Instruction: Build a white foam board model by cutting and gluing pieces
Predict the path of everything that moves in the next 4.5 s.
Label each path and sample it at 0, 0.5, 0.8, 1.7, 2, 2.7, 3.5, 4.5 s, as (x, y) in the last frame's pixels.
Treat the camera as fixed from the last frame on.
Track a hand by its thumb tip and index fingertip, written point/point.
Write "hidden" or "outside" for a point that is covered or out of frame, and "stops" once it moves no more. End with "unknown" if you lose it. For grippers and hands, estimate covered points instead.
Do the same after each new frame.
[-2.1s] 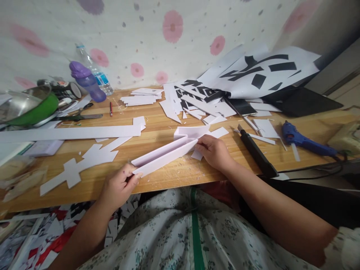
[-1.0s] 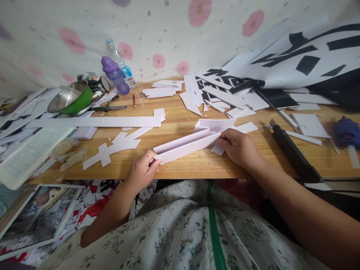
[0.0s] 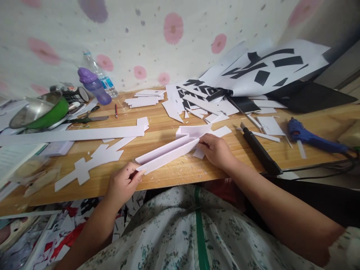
white foam board model with raised walls: (179, 149) (182, 146) (189, 143) (190, 145) stops
left hand: (142, 171)/(141, 173) (167, 154)/(177, 144) (186, 152)/(196, 142) (182, 148)/(197, 142) (182, 148)/(197, 142) (180, 149)/(195, 143) (178, 152)/(194, 144) (176, 152)/(195, 143)
right hand: (199, 144)/(198, 148) (199, 144)/(198, 149) (199, 144)/(198, 150) (199, 144)/(198, 149) (199, 144)/(196, 148) (192, 149)/(199, 150) (189, 150)/(196, 148) (196, 146)/(196, 150)

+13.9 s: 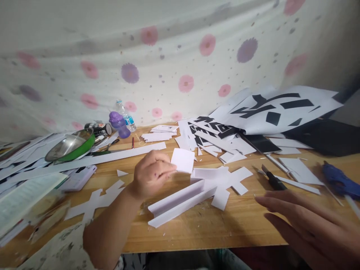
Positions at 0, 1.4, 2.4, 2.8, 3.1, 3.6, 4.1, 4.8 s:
small square white foam piece: (183, 160) (228, 187) (225, 189) (229, 177) (195, 173) (171, 162) (168, 163) (165, 162)
short white foam strip: (218, 142) (218, 142) (218, 142) (218, 142) (218, 142) (218, 142) (211, 139) (226, 122)
left hand: (173, 166)/(175, 167) (187, 179)/(189, 180) (187, 180)/(191, 179) (181, 168)/(181, 169) (185, 182)/(190, 167) (169, 158)/(168, 151) (164, 159)/(166, 157) (159, 159)/(161, 158)
right hand: (266, 213)/(250, 200) (237, 191)/(239, 190) (232, 197)/(227, 189) (237, 189)/(233, 184) (209, 180)/(199, 175) (228, 142)/(223, 140) (223, 147)/(224, 143) (251, 128)/(240, 130)

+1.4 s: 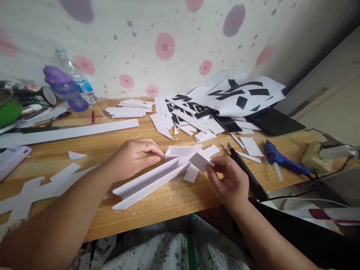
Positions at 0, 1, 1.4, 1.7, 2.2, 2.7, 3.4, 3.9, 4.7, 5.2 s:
small square white foam piece: (201, 161) (196, 164) (200, 154) (167, 151) (144, 141) (140, 142) (137, 141) (138, 141) (141, 141) hidden
short white foam strip: (191, 120) (191, 120) (191, 120) (191, 120) (191, 120) (188, 119) (202, 104) (188, 116) stops
left hand: (160, 157)/(163, 158) (161, 158)/(165, 157) (154, 146)/(154, 147) (159, 160)/(164, 143) (141, 135)/(140, 128) (135, 137)/(137, 135) (129, 137)/(131, 136) (131, 138)/(130, 139) (136, 140)/(137, 140) (140, 138)/(142, 139)
right hand: (208, 165)/(210, 164) (202, 170)/(199, 164) (209, 163)/(206, 158) (184, 156)/(174, 151) (204, 120)/(199, 118) (197, 126)/(199, 122) (227, 105)/(216, 107) (219, 124)/(219, 122) (192, 132)/(188, 127) (145, 130)/(142, 126)

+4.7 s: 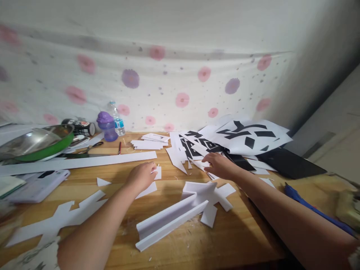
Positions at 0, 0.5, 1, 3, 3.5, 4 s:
white foam board model with raised walls: (186, 209) (186, 209) (186, 209) (180, 207) (177, 212) (170, 206)
long white foam strip: (76, 163) (76, 163) (30, 164) hidden outside hidden
left hand: (154, 172)/(155, 172) (159, 170)/(160, 171) (160, 171)/(160, 169) (144, 238)/(139, 242) (136, 242)/(130, 249) (126, 231)/(124, 227)
right hand: (205, 168)/(201, 163) (164, 163)/(160, 159) (135, 159)/(135, 155) unknown

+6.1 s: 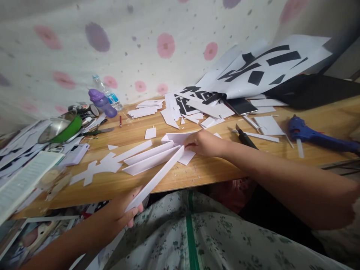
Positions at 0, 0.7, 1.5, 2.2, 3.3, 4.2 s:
black utility knife: (246, 140) (246, 140) (246, 140) (246, 140) (253, 154) (186, 153)
right hand: (187, 148)/(183, 152) (186, 149)/(184, 152) (186, 149)/(184, 154) (186, 149)/(185, 154) (254, 146)/(243, 147) (188, 163)/(183, 158)

